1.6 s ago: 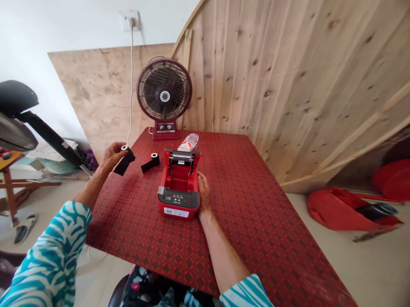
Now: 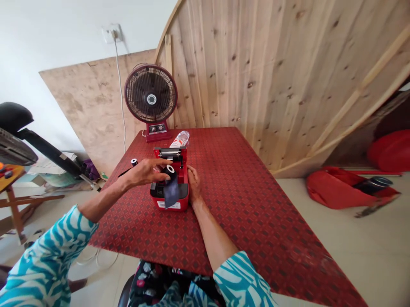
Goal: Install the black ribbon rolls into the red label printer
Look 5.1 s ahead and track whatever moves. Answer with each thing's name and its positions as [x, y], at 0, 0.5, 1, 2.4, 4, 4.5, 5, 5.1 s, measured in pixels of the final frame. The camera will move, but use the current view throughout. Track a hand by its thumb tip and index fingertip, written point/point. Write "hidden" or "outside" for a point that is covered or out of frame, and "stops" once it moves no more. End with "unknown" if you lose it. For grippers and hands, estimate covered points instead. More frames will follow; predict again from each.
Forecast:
black ribbon roll with white core: [168, 173] [172, 178] [173, 180] [170, 181] stops
left hand: [168, 178]/[172, 166] [170, 179]/[175, 177] [173, 178]/[174, 175] [166, 206]/[172, 205] [155, 182]/[158, 169] [155, 189]/[158, 170] stops
right hand: [189, 170]/[184, 166] [188, 169]/[184, 165] [189, 169]/[184, 165] [191, 154]/[184, 154] unknown

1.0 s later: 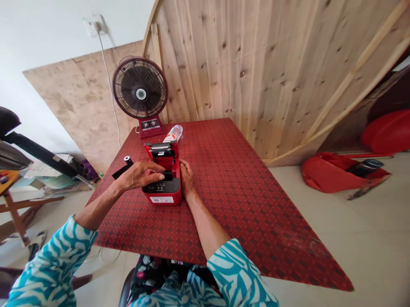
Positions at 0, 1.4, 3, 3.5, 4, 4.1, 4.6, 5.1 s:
left hand: [164, 174]/[166, 171] [158, 202]/[164, 200] [147, 179]/[151, 166] [147, 186]/[150, 167] [147, 186]/[151, 167] [148, 186]/[152, 167] [161, 175]/[168, 172] [165, 178]/[171, 178]
right hand: [181, 164]/[177, 161] [183, 149]/[176, 149] unknown

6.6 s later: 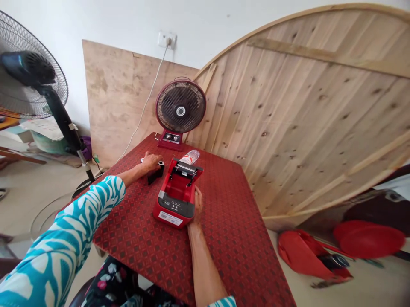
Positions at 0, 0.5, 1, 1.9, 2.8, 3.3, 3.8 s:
black ribbon roll with white core: [143, 161] [143, 161] [145, 165] [178, 190] stops
left hand: [158, 168]/[162, 164] [139, 161]/[144, 155] [144, 168]/[143, 165] [175, 192]/[179, 191] [180, 196]/[179, 198] [180, 210]/[179, 210] [176, 213]/[180, 213]

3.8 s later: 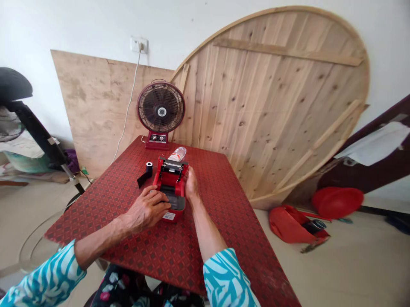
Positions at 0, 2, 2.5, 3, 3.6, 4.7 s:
black ribbon roll with white core: [168, 188] [168, 188] [168, 188] [168, 188] [167, 188] [136, 171]
left hand: [168, 209]/[172, 208] [153, 194]/[158, 176] [153, 195]/[159, 176] [153, 194]/[158, 176] [170, 188]/[171, 191] [136, 172]/[136, 165]

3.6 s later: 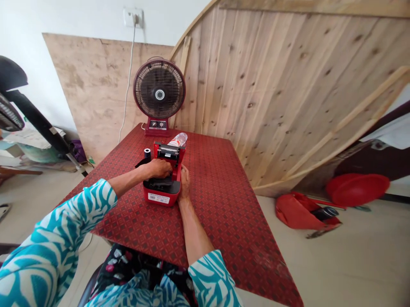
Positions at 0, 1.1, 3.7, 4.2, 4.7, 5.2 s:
black ribbon roll with white core: [147, 154] [147, 154] [155, 162] [166, 172] stops
black ribbon roll with white core: [165, 174] [133, 158] [134, 154] stops
left hand: [167, 174]/[169, 177] [134, 158]/[133, 152] [151, 166]/[159, 158] [165, 175]/[169, 171] [169, 171]/[170, 170] [163, 178]/[165, 179]

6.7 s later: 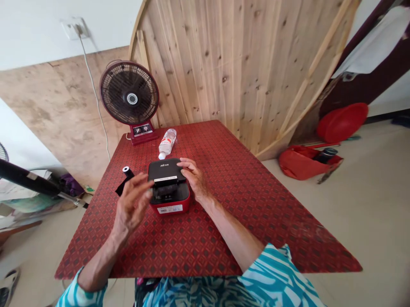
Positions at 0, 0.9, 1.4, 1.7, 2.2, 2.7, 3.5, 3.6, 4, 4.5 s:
black ribbon roll with white core: [168, 181] [168, 181] [168, 181] [168, 181] [168, 181] [168, 181] [170, 174] [167, 170] [134, 157] [140, 165]
left hand: [150, 194]/[155, 183] [153, 181]/[151, 168] [151, 189]/[151, 171] [153, 190]/[151, 170] [153, 190]/[150, 171] [160, 181]/[166, 174] [169, 177]/[176, 169] [164, 175]/[169, 160] [136, 159]/[132, 153] [142, 162]/[136, 158]

